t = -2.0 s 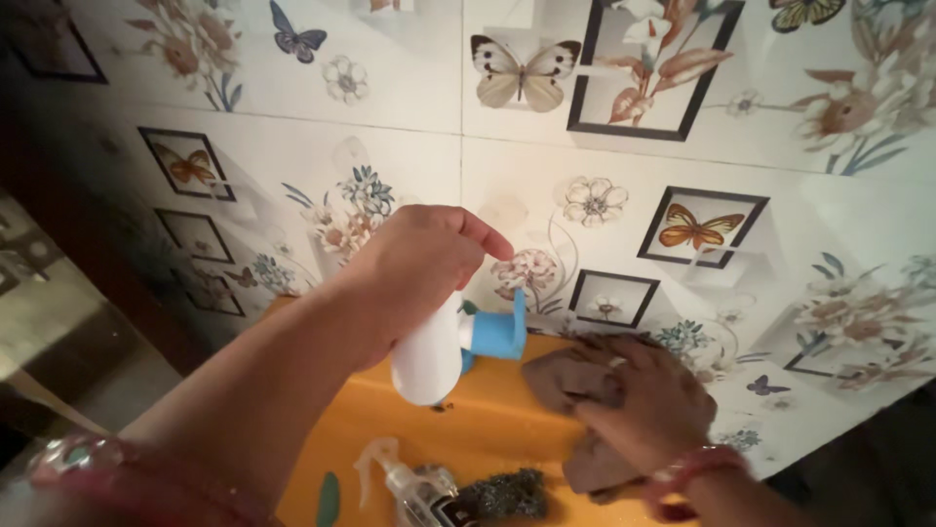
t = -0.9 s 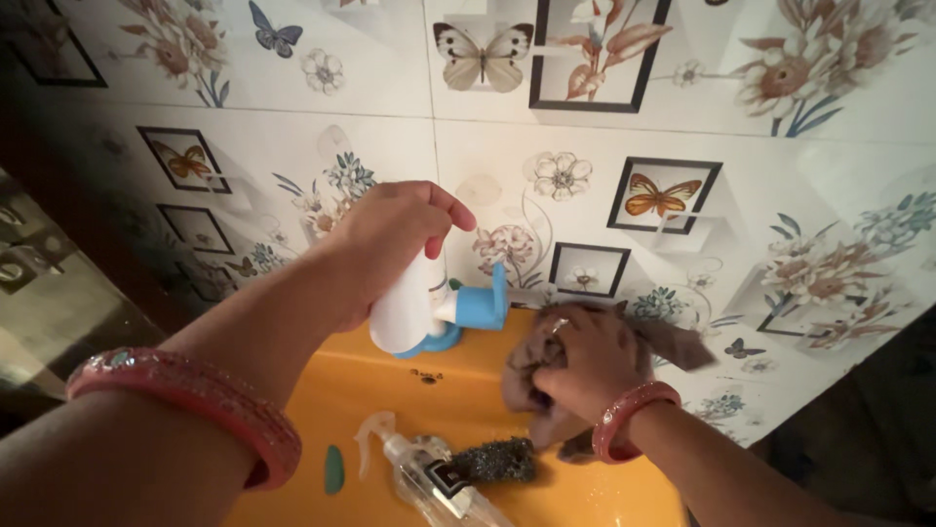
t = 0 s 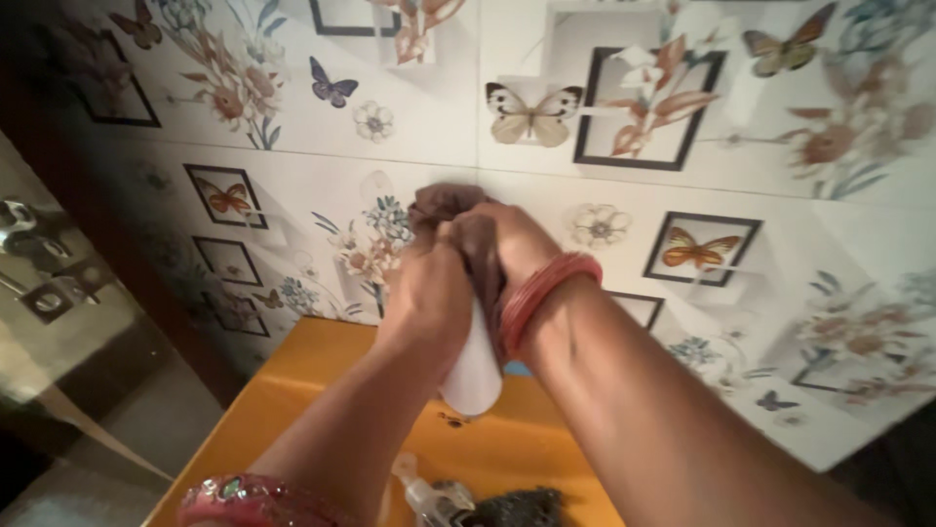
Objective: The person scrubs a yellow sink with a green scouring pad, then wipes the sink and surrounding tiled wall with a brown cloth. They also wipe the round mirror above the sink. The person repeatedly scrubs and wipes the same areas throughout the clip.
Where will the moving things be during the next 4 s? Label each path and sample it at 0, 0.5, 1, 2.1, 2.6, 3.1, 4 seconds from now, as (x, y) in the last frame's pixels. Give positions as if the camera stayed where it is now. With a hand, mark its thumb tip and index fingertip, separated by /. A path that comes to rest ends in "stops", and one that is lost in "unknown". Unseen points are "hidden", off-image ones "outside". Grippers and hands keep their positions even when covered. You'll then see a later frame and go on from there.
brown cloth: (461, 234) (413, 260) (482, 276) (510, 353) (493, 330) (524, 143) (409, 359)
left hand: (440, 231)/(443, 241) (372, 261)/(428, 245) (411, 286)/(425, 268) (543, 328)/(531, 291) (549, 329)/(530, 286) (409, 313)/(401, 266) (323, 350)/(332, 320)
right hand: (456, 219)/(438, 213) (421, 264)/(421, 272) (469, 251)/(456, 280) (487, 382)/(522, 300) (503, 376)/(532, 358) (517, 111)/(522, 103) (361, 364)/(409, 341)

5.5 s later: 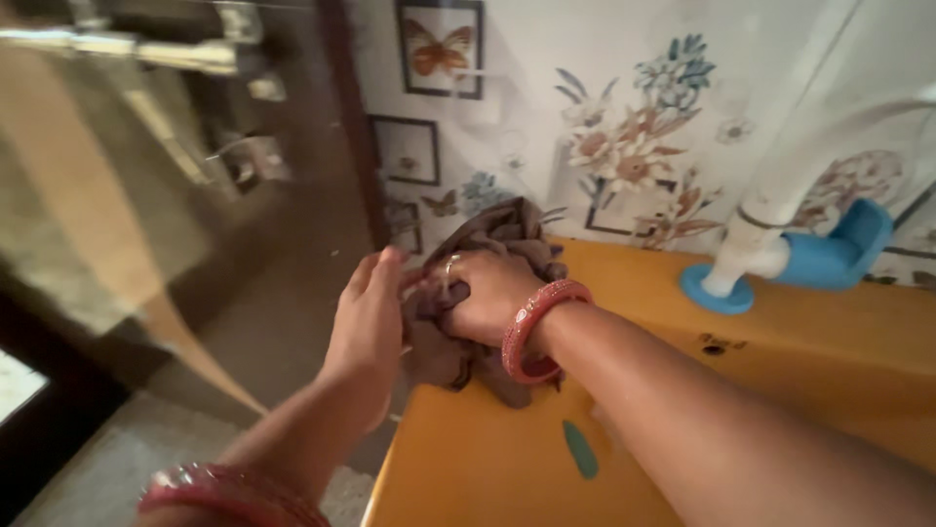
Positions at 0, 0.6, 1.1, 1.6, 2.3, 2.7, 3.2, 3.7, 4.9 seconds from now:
brown cloth: (475, 293) outside outside outside outside (935, 409) outside hidden hidden
left hand: (396, 254)/(415, 256) (465, 386)/(458, 368) (482, 496)/(460, 419) (463, 502)/(449, 415) (631, 483)/(632, 409) (722, 460)/(759, 378) (718, 450)/(738, 362) unknown
right hand: (448, 320)/(423, 292) outside outside outside outside outside outside unknown

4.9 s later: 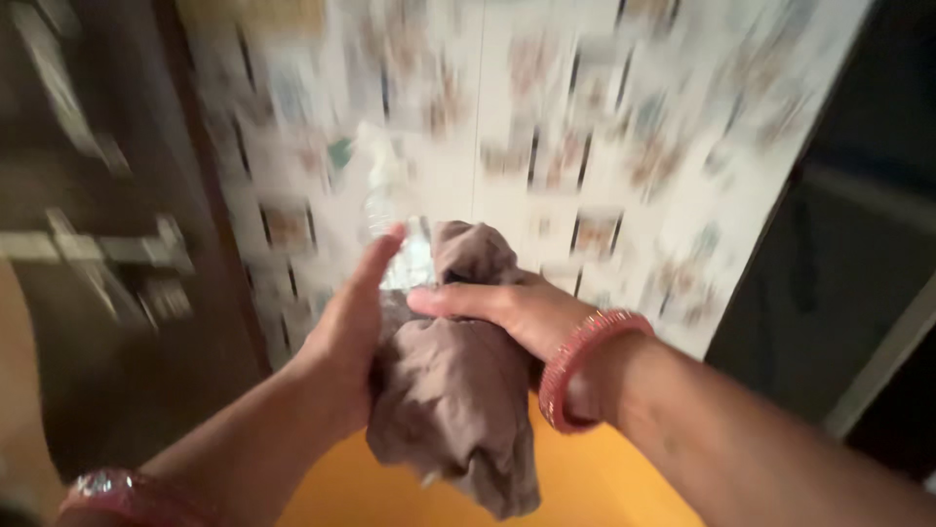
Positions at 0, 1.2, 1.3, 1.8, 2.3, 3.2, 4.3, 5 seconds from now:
brown cloth: (456, 373) outside (516, 515) outside outside outside (445, 526) outside
clear spray bottle: (398, 234) (461, 424) (467, 441) (407, 306) (405, 342) (423, 320) hidden (414, 298)
left hand: (389, 244)/(434, 297) outside outside/(513, 525) (429, 489)/(476, 464) (370, 480)/(446, 485) (394, 432)/(432, 418) (422, 452)/(463, 459) (394, 458)/(429, 440)
right hand: (450, 305)/(444, 306) (457, 446)/(460, 425) (470, 434)/(475, 402) outside/(398, 501) (468, 444)/(453, 439) outside/(400, 501) (419, 428)/(409, 409) (405, 453)/(400, 452)

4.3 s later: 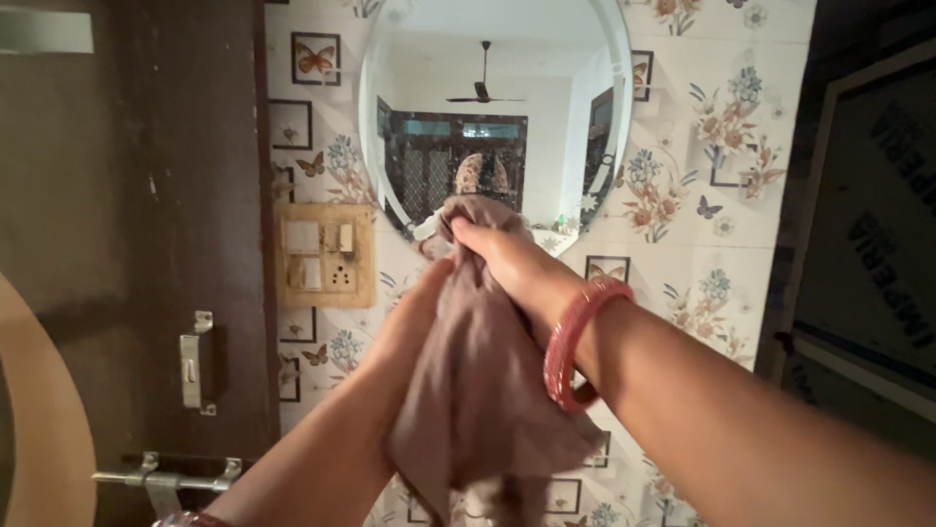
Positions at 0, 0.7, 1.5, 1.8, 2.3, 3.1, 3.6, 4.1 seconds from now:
brown cloth: (475, 373) (470, 396) (510, 356) (483, 340) (471, 393) (521, 379) (465, 395) (378, 342)
clear spray bottle: hidden (428, 207) (411, 315) (432, 328) (389, 374) (431, 354) (415, 431) hidden
left hand: (447, 257)/(499, 280) (410, 279)/(452, 287) (406, 263)/(406, 285) (460, 302)/(433, 271) (405, 302)/(397, 312) (441, 356)/(438, 323) (410, 370)/(407, 372) (381, 297)/(409, 311)
right hand: (446, 207)/(432, 206) (427, 242)/(419, 268) (503, 236)/(488, 241) (419, 234)/(407, 263) (448, 317)/(438, 347) (397, 307)/(380, 316) (434, 327)/(464, 340) (385, 279)/(410, 336)

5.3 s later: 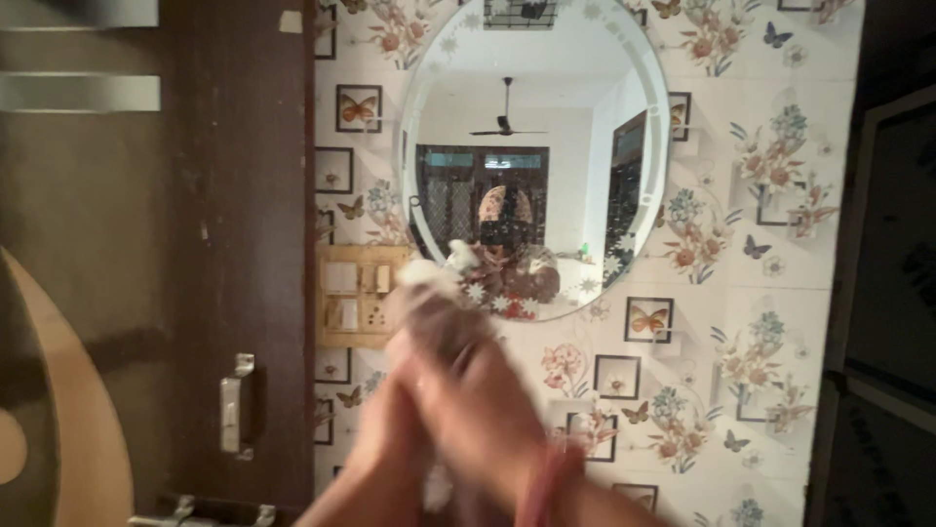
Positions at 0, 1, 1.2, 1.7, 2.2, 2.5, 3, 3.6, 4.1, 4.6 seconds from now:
brown cloth: (436, 337) (420, 381) (419, 425) (423, 415) (423, 430) (447, 438) (458, 379) (546, 450) (463, 477) outside
clear spray bottle: (427, 293) (401, 281) (374, 303) (372, 301) (391, 330) (379, 341) (426, 366) (482, 423) (421, 371) (387, 449)
left hand: (409, 330)/(456, 358) (370, 287)/(418, 324) (336, 284)/(397, 322) (403, 290)/(398, 291) (417, 320)/(404, 321) (404, 335)/(423, 342) (407, 277)/(427, 319) (444, 305)/(484, 336) (379, 317)/(398, 336) (377, 387)/(377, 402)
right hand: (407, 346)/(402, 368) (408, 374)/(428, 364) (409, 402)/(389, 381) (418, 450)/(446, 381) (420, 472)/(438, 407) (460, 445)/(420, 437) (447, 347)/(445, 291) (464, 251)/(450, 238) (434, 394)/(461, 332) (497, 514)/outside

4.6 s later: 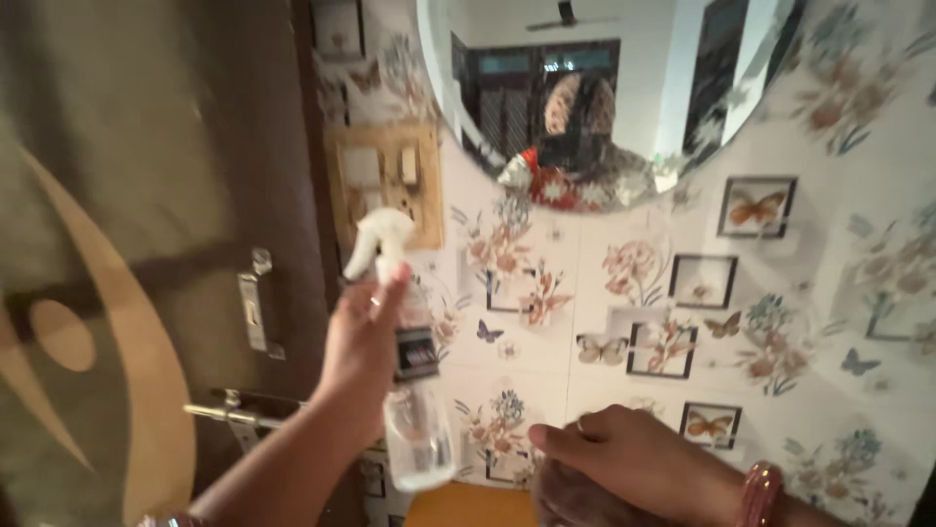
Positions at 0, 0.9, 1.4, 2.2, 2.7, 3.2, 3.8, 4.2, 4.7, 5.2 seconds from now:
brown cloth: (578, 498) outside outside outside outside outside outside outside stops
clear spray bottle: (409, 359) (503, 463) (508, 452) stops
dark scouring pad: hidden outside outside outside outside outside outside outside (443, 489) (445, 498)
left hand: (397, 289)/(402, 307) (527, 431)/(487, 410) (520, 486)/(495, 458) outside outside outside outside/(395, 522) outside outside outside
right hand: (541, 435)/(582, 481) outside outside outside outside outside outside outside (459, 504)/(452, 476) outside/(477, 520)

